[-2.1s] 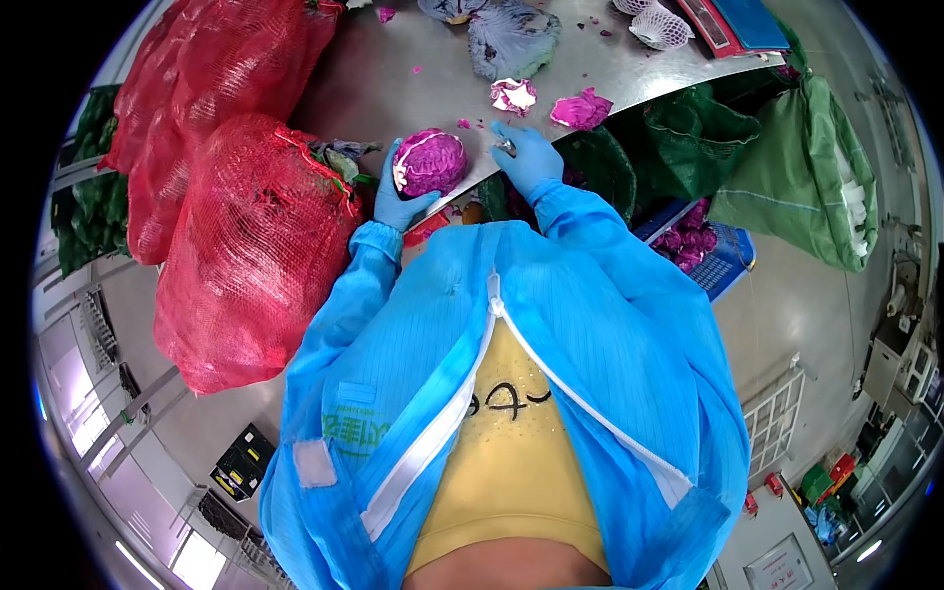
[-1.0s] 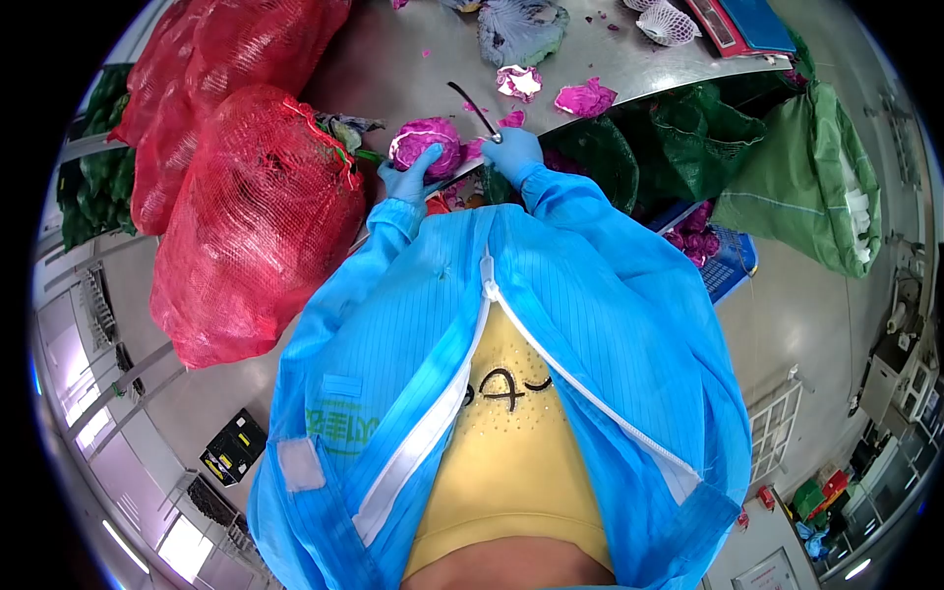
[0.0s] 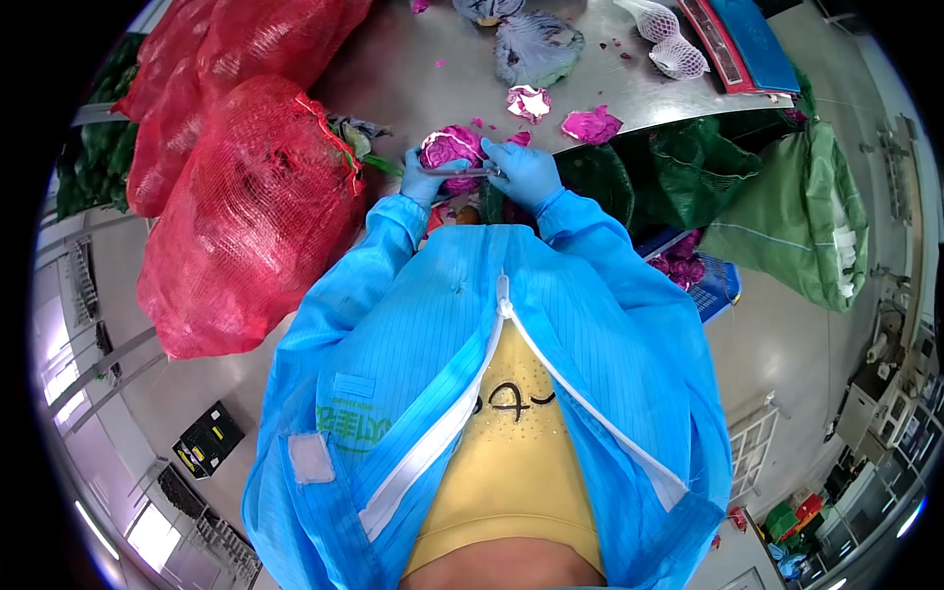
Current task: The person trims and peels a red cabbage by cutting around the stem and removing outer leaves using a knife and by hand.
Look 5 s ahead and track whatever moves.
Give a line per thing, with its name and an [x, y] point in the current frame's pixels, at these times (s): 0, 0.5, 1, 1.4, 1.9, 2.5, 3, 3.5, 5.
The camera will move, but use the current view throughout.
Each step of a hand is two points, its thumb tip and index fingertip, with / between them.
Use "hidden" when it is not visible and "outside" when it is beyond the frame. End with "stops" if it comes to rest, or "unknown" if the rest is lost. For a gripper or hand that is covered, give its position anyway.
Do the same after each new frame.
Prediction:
red cabbage head: [451, 156] [470, 160] [465, 153] [466, 154] [469, 150] [471, 160] [454, 169] [447, 174] [449, 148]
curved knife: [463, 173] [486, 125] [499, 148] [503, 147] [482, 157] [487, 146] [491, 137] [523, 158] [492, 119]
torn purple cabbage leaf: hidden hidden hidden hidden hidden [491, 95] [519, 121] stops
left hand: [465, 161]/[432, 147] [489, 175]/[442, 140] [482, 166]/[437, 139] [484, 168]/[438, 139] [484, 167]/[441, 140] [480, 188]/[444, 137] [464, 196]/[432, 146] [457, 180]/[432, 153] [468, 173]/[422, 125]
right hand: [484, 177]/[483, 146] [509, 141]/[519, 131] [499, 168]/[498, 134] [495, 163]/[499, 124] [499, 164]/[495, 132] [498, 97]/[498, 82] [482, 170]/[489, 167] [508, 162]/[517, 157] [476, 159]/[487, 136]

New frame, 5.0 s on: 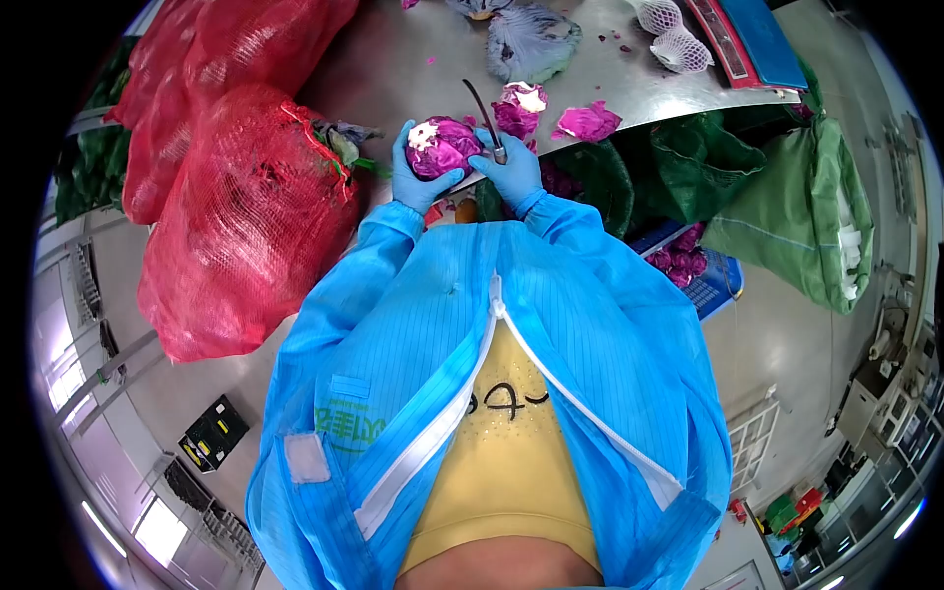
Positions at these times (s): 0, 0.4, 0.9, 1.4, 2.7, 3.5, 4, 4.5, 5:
red cabbage head: [441, 149] [437, 155] [424, 159] stops
curved knife: [485, 118] [489, 121] [465, 122] [459, 119] [456, 116] [456, 138] [465, 121] [526, 111] [486, 109]
left hand: [461, 174]/[413, 125] [457, 181]/[407, 128] [436, 186]/[398, 137] [439, 184]/[401, 134] [452, 181]/[406, 131] [454, 180]/[407, 133] [452, 182]/[409, 130] [454, 180]/[408, 130] [440, 182]/[398, 136]
right hand: [469, 160]/[480, 135] [466, 166]/[478, 149] [454, 164]/[463, 133] [453, 158]/[461, 148] [459, 155]/[465, 144] [469, 160]/[474, 149] [461, 158]/[462, 146] [493, 138]/[496, 137] [464, 149]/[480, 118]

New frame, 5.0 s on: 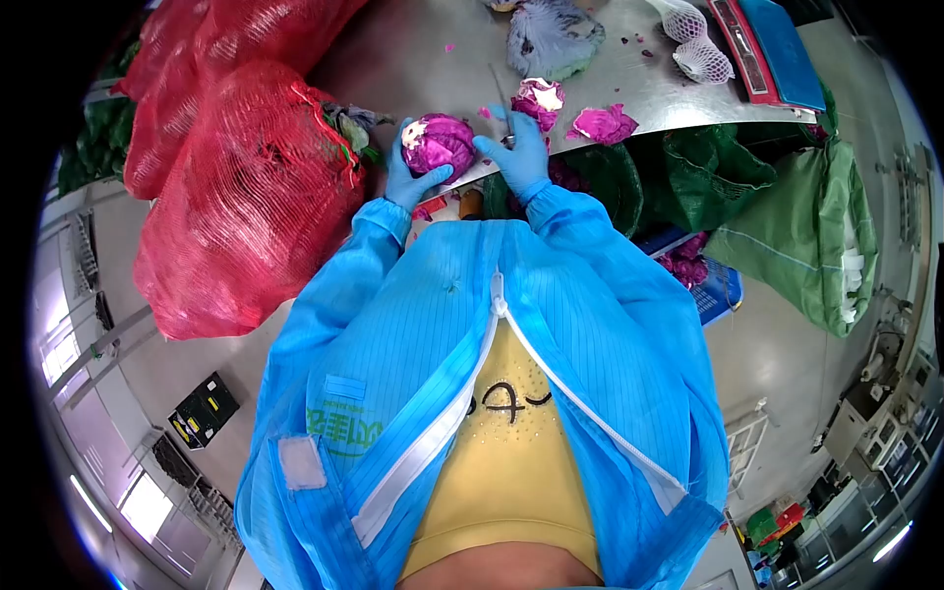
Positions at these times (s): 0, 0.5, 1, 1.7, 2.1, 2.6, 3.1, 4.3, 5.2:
red cabbage head: [438, 147] [416, 159] [445, 147] [445, 147] [441, 145] [432, 143] [437, 144] [464, 147] [495, 151]
curved knife: [503, 103] [487, 115] [496, 121] [491, 118] [533, 97] [564, 91] [516, 111] [522, 132] [550, 111]
thin purple cabbage leaf: hidden hidden hidden [486, 142] [502, 138] [515, 137] hidden hidden hidden
left hand: [450, 173]/[410, 124] [408, 148]/[410, 151] [404, 137]/[457, 133] [407, 143]/[454, 132] [397, 146]/[446, 127] [382, 148]/[437, 127] [404, 140]/[457, 129] [422, 136]/[473, 127] [446, 148]/[435, 119]
right hand: [477, 142]/[496, 111] [464, 159]/[465, 132] [465, 173]/[489, 134] [480, 166]/[484, 135] [506, 148]/[511, 124] [528, 136]/[531, 118] [485, 157]/[490, 128] [499, 163]/[504, 135] [538, 124]/[527, 131]

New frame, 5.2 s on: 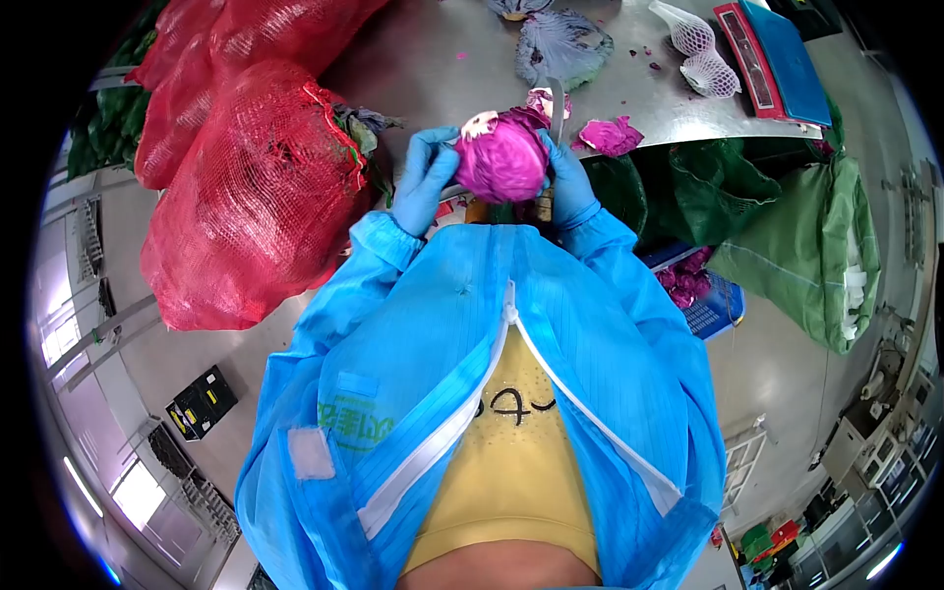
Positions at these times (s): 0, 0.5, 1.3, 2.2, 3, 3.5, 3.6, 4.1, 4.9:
red cabbage head: [500, 159] [468, 155] [455, 149] [465, 145] [470, 142] [468, 147] [467, 149] [444, 168] [454, 165]
curved knife: [556, 121] [547, 117] [462, 127] [470, 121] [476, 119] [492, 108] [496, 104] [538, 92] [491, 115]
ragged purple cabbage leaf: hidden hidden hidden hidden hidden [492, 127] [497, 127] [512, 127] [530, 128]
left hand: [453, 154]/[443, 125] [452, 168]/[461, 134] [481, 173]/[427, 126] [488, 169]/[432, 122] [484, 169]/[437, 117] [485, 171]/[434, 123] [484, 174]/[434, 124] [463, 201]/[417, 144] [467, 198]/[429, 136]
right hand: [543, 134]/[533, 140] [520, 141]/[521, 140] [480, 153]/[480, 126] [483, 147]/[490, 122] [491, 142]/[495, 120] [500, 134]/[508, 123] [491, 135]/[505, 124] [519, 128]/[528, 130] [487, 153]/[491, 153]

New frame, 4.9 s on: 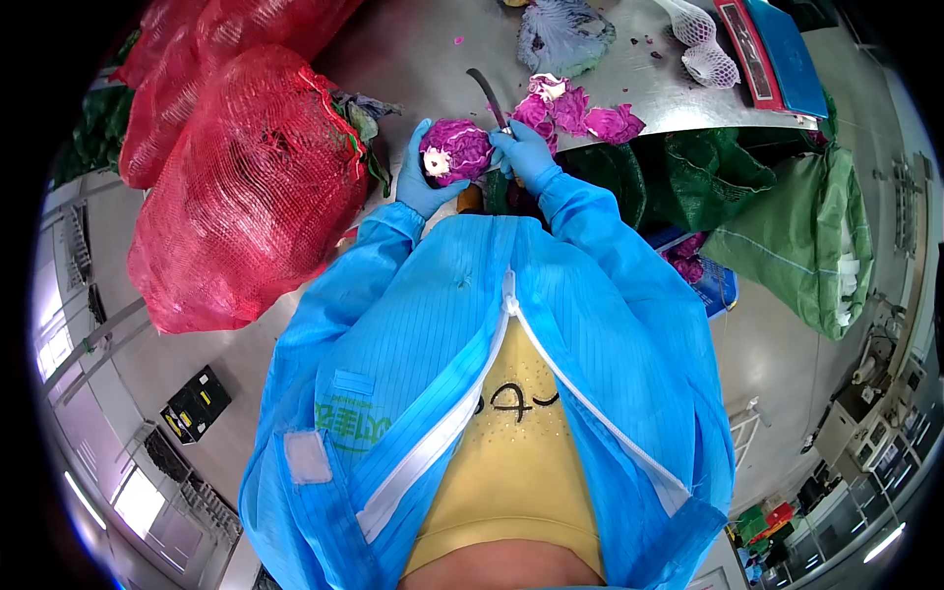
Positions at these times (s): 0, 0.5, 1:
curved knife: [493, 102] [562, 112] [468, 131]
right hand: [488, 140]/[492, 140] [529, 156]/[535, 155] [475, 161]/[483, 133]

